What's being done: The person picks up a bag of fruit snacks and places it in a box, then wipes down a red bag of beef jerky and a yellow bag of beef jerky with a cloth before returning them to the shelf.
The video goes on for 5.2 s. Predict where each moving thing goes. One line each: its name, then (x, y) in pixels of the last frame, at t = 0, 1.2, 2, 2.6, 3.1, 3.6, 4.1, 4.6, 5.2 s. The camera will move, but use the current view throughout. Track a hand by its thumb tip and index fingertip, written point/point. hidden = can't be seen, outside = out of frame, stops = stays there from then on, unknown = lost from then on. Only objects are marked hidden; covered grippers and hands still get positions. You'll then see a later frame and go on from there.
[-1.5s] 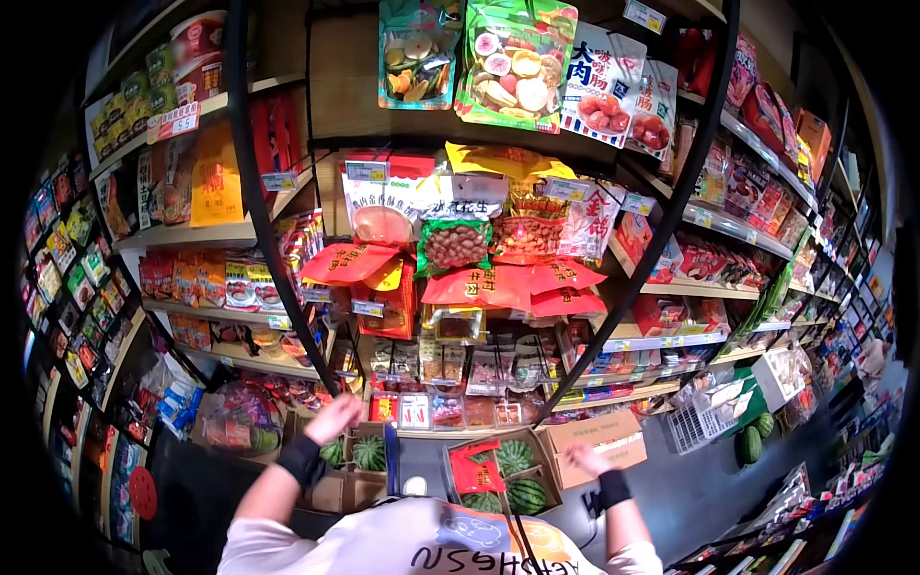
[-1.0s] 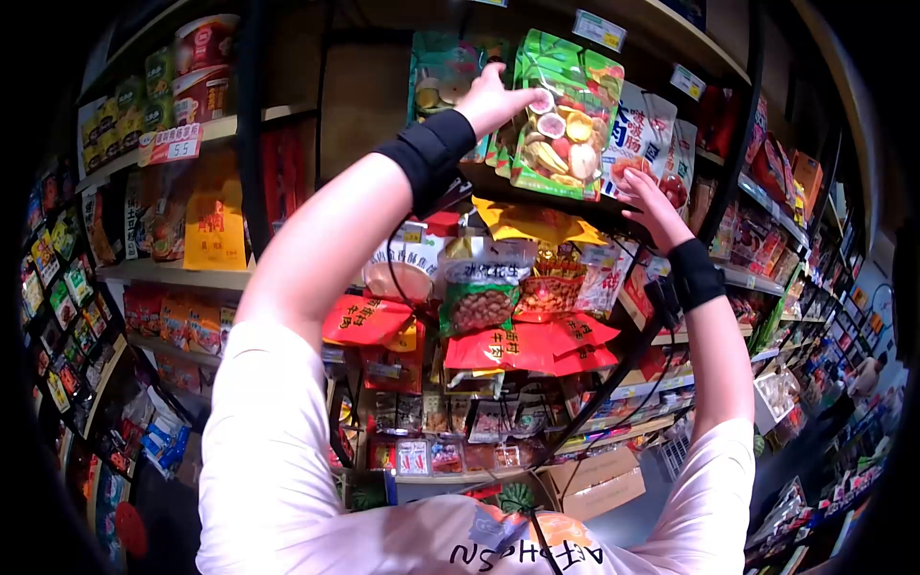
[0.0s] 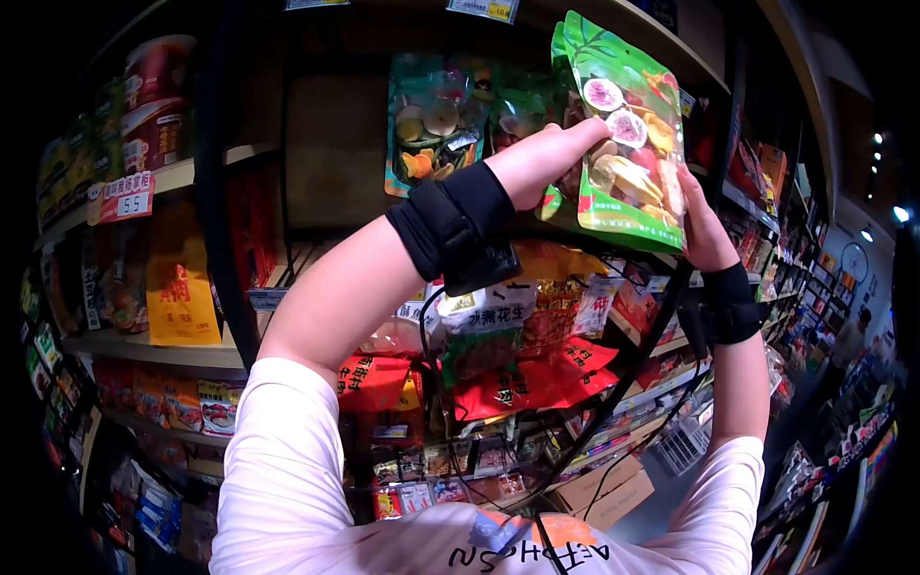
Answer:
bunch of green dried fruit bags: (627, 137) (629, 504) (549, 447) (548, 434) stops
left hand: (609, 131)/(621, 154) (618, 485)/(617, 492) (517, 449)/(518, 447) (520, 432)/(524, 437) (508, 470)/(505, 470) (539, 499)/(539, 497) (539, 509)/(536, 509) (534, 515)/(532, 515) (536, 521)/(535, 524)
right hand: (687, 166)/(643, 161) (649, 513)/(634, 515) (567, 450)/(554, 448) (544, 435)/(540, 437) (550, 487)/(545, 487) outside outside outside outside

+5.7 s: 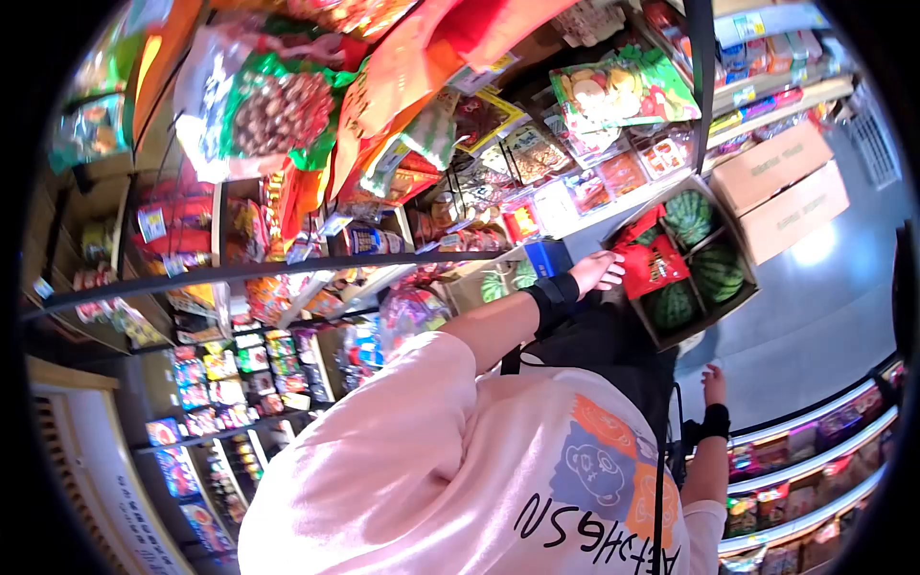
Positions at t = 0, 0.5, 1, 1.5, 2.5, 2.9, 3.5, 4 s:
left hand: (614, 255)/(623, 261) (580, 238)/(599, 238) (200, 292)/(207, 266) unknown
right hand: (708, 373)/(707, 364) (746, 371)/(741, 366) unknown

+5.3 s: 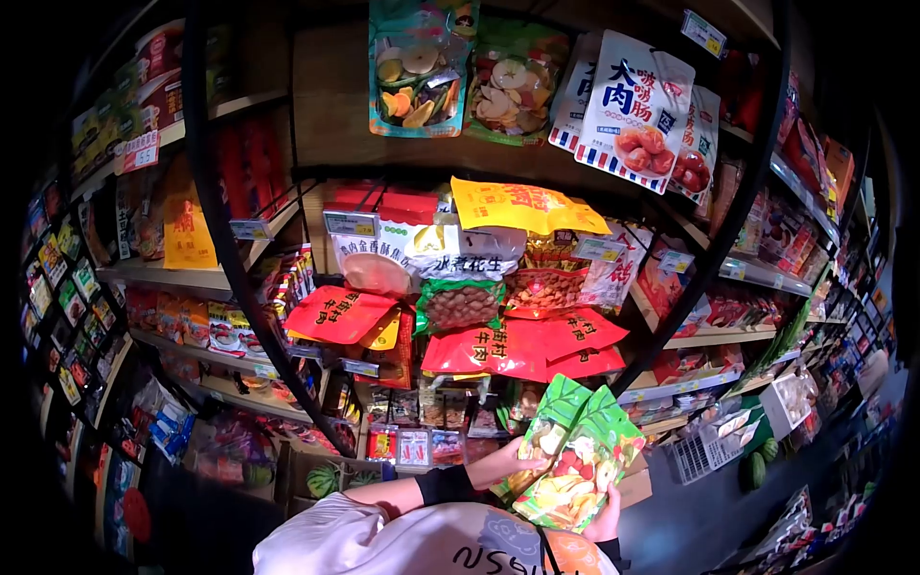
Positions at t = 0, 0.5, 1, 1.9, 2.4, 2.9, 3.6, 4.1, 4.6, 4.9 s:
bunch of green dried fruit bags: (572, 454) (551, 475) (560, 469) (568, 416) (552, 416) (544, 409) stops
left hand: (547, 462)/(551, 442) (526, 482)/(535, 479) (522, 469)/(530, 456) (551, 409)/(557, 414) (537, 393)/(538, 391) (541, 459)/(552, 451) (519, 95)/(522, 89) (494, 87)/(482, 93) (480, 100)/(480, 96) (480, 49)/(482, 57)
right hand: (611, 482)/(588, 468) (593, 487)/(575, 479) (600, 481)/(591, 476) (582, 405)/(569, 401) (585, 404)/(566, 409) (582, 433)/(575, 439) (622, 181)/(600, 176) (540, 99)/(540, 107) (540, 100)/(539, 104) (548, 79)/(527, 85)

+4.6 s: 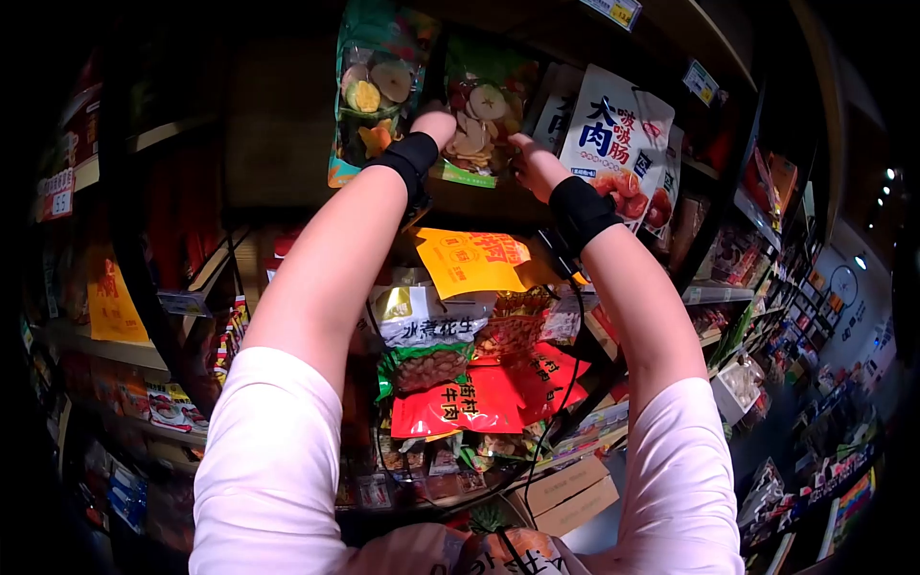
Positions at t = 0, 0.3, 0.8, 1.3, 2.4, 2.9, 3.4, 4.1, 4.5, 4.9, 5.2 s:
bunch of green dried fruit bags: (483, 115) (492, 114) (579, 92) (698, 413) (596, 402) (549, 508) (454, 475) (419, 474) (404, 470) (382, 465) (382, 465)
left hand: (442, 134)/(440, 129) (461, 78)/(460, 87) (510, 22)/(520, 16) (733, 428)/(726, 343) (546, 426)/(551, 396) (505, 525)/(509, 516) (411, 490)/(397, 480) (370, 467)/(368, 461) (348, 450)/(346, 446) (336, 459)/(334, 461) (395, 496)/(399, 487)
right hand: (514, 138)/(507, 140) (537, 120)/(507, 123) (698, 130)/(643, 116) (774, 378)/(737, 364) (606, 411)/(594, 403) (558, 516)/(546, 514) (453, 490)/(447, 484) (404, 477)/(397, 489) (384, 476)/(375, 481) (424, 498)/(417, 501) (420, 501)/(411, 502)

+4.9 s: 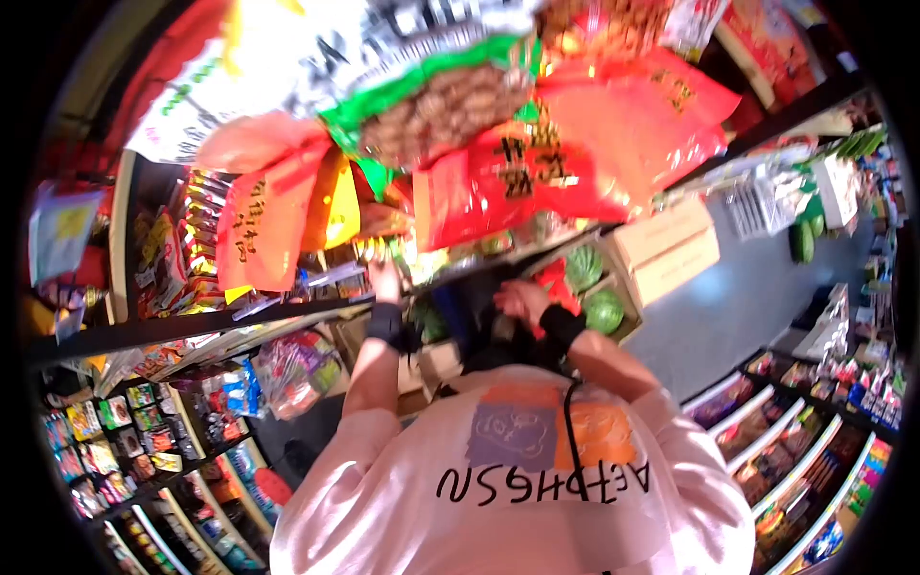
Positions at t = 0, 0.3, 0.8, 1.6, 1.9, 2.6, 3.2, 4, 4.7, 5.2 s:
teal vegetable chips bag: hidden hidden hidden hidden hidden (582, 521) (531, 307) (442, 252) (441, 242) (417, 221)
left hand: (390, 257)/(388, 258) (452, 338)/(458, 316) unknown
right hand: (507, 283)/(498, 286) (491, 330)/(482, 326) unknown

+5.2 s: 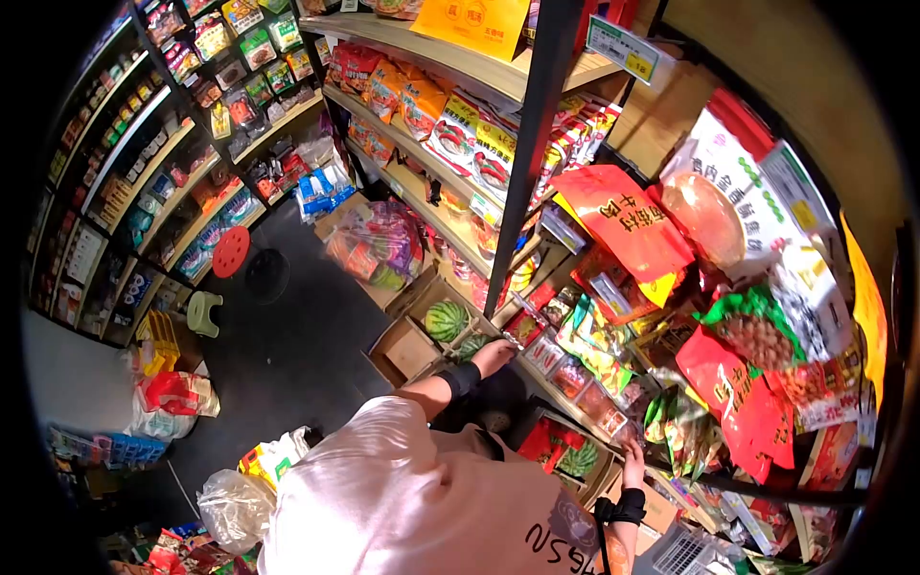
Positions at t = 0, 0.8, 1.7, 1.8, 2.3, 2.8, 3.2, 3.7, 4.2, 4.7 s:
left hand: (513, 354)/(519, 349) (405, 453)/(400, 456) (422, 438)/(423, 434) (423, 440)/(424, 435) (397, 465)/(394, 458) (461, 406)/(465, 406) (562, 337)/(559, 343) (575, 339)/(577, 341) (556, 356)/(558, 356) (467, 396)/(458, 403)
right hand: (628, 446)/(629, 438) outside outside/(544, 574) outside/(543, 572) (543, 560)/(541, 557) (587, 491)/(592, 482) (573, 376)/(589, 365) (596, 364)/(601, 364) (583, 444)/(587, 442) (576, 537)/(573, 536)

